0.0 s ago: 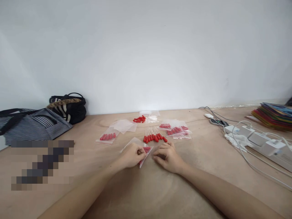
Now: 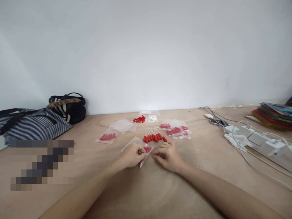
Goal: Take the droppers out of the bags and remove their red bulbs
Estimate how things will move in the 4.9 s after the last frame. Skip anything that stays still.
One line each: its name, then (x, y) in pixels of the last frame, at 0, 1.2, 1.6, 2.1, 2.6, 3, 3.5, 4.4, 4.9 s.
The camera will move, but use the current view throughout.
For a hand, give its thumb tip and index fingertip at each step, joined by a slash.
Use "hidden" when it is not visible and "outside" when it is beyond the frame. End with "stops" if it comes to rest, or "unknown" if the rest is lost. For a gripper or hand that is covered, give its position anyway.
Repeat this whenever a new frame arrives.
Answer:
left hand: (147, 154)/(145, 161) (148, 153)/(145, 160) (146, 154)/(145, 160) (145, 153)/(145, 158) (145, 153)/(145, 159) (141, 147)/(140, 153) (135, 158)/(138, 146) (137, 162)/(138, 152) (137, 163)/(139, 154)
right hand: (156, 156)/(154, 157) (153, 150)/(150, 153) (151, 151)/(150, 154) (149, 152)/(149, 155) (149, 152)/(150, 155) (150, 156)/(150, 159) (149, 153)/(146, 145) (147, 154)/(145, 155) (144, 163)/(146, 155)

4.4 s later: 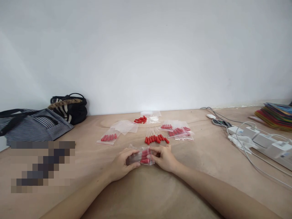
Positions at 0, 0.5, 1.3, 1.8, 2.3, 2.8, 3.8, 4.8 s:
red-bulb droppers: hidden hidden hidden (153, 158) (152, 158) (174, 138) hidden hidden
red-bulb droppers: hidden hidden hidden hidden hidden (146, 158) (145, 158) (154, 155)
left hand: (139, 163)/(140, 153) (139, 164)/(140, 155) (139, 164)/(141, 158) (139, 164)/(141, 159) (138, 163)/(140, 158) (139, 161)/(139, 158) (137, 161)/(139, 158) (137, 163)/(139, 156)
right hand: (149, 155)/(147, 157) (146, 164)/(148, 156) (147, 164)/(145, 161) (152, 166)/(148, 158) (152, 163)/(146, 161) (176, 141)/(175, 139) (155, 152)/(154, 153) (150, 160)/(148, 160)

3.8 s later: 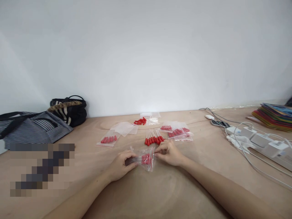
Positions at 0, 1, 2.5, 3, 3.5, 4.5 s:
clear zip bag for droppers: (142, 159) (141, 160) (121, 129) (123, 131) (123, 131) (119, 134)
clear zip bag for droppers: (109, 139) (109, 139) hidden (108, 140) (95, 137) (146, 174)
red-bulb droppers: (146, 159) (154, 157) hidden hidden hidden (141, 141)
left hand: (137, 162)/(139, 160) (137, 164)/(139, 157) (120, 129)/(119, 127) (105, 137)/(101, 137) (88, 134)/(87, 136) (132, 132)/(130, 125)
right hand: (155, 154)/(154, 154) (150, 161)/(148, 162) (139, 142)/(138, 143) (133, 148)/(138, 144) (133, 152)/(136, 150) (159, 164)/(155, 163)

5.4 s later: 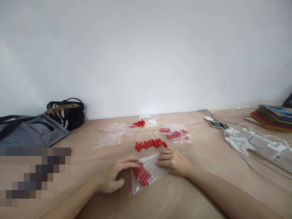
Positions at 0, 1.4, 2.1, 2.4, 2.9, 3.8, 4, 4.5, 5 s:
clear zip bag for droppers: (146, 173) (125, 192) (136, 169) (141, 167) (138, 173) (139, 174) (140, 174) (143, 167) (144, 166)
left hand: (127, 180)/(140, 168) (129, 197)/(137, 179) (145, 182)/(147, 154) (152, 180)/(151, 151) (145, 159)/(152, 159) (147, 157)/(151, 164) (145, 161)/(151, 158) (141, 178)/(145, 156) (142, 176)/(146, 158)
right hand: (161, 164)/(156, 167) (162, 162)/(152, 161) (155, 169)/(155, 169) (149, 170)/(152, 165) unknown

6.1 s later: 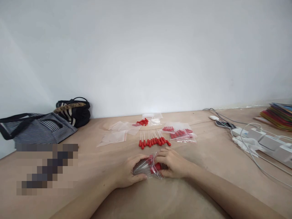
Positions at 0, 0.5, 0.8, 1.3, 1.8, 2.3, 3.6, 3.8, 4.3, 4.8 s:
clear zip bag for droppers: (147, 167) (148, 167) (149, 166) (148, 165) (144, 165) (142, 166) (140, 166) (142, 166) (148, 166) (148, 168)
red-bulb droppers: (156, 167) (159, 166) (160, 163) (162, 163) (166, 159) (175, 157) (154, 139) stops
red-bulb droppers: hidden hidden hidden hidden (145, 158) (143, 159) (141, 159) (143, 158) (150, 160) (152, 161)
left hand: (147, 177)/(150, 159) (147, 177)/(150, 159) (147, 176)/(150, 159) (147, 177)/(149, 160) (139, 175)/(143, 159) (137, 176)/(141, 161) (134, 177)/(139, 162) (137, 177)/(141, 161) (144, 179)/(149, 159) (144, 182)/(149, 160)
right hand: (158, 174)/(155, 168) (162, 169)/(159, 168) (162, 168)/(159, 164) (162, 171)/(158, 166) (166, 168)/(164, 162) (180, 162)/(176, 159) (154, 135)/(154, 137) (159, 152)/(159, 154) (154, 168)/(153, 163) (153, 167)/(154, 164)

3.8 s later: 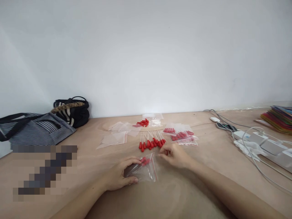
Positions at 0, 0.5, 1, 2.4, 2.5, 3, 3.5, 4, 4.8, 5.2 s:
clear zip bag for droppers: (143, 169) (150, 169) (150, 172) (151, 173) (151, 173) (152, 175) (151, 175) (151, 174) (112, 145) (117, 136)
red-bulb droppers: (145, 161) (152, 163) (153, 164) (159, 170) (160, 170) (163, 170) (167, 169) (191, 156) (160, 139) (161, 141)
left hand: (139, 181)/(142, 164) (147, 184)/(151, 162) (146, 187)/(151, 163) (146, 187)/(150, 164) (146, 187)/(150, 165) (146, 188)/(151, 165) (146, 189)/(150, 165) (144, 179)/(147, 163) (114, 142)/(107, 144) (116, 139)/(116, 136)
right hand: (161, 155)/(160, 156) (156, 172)/(155, 166) (155, 170)/(155, 167) (162, 177)/(160, 166) (160, 179)/(158, 169) (163, 179)/(163, 173) (167, 176)/(167, 171) (190, 159)/(194, 161) (158, 137)/(161, 139) (159, 131)/(164, 136)

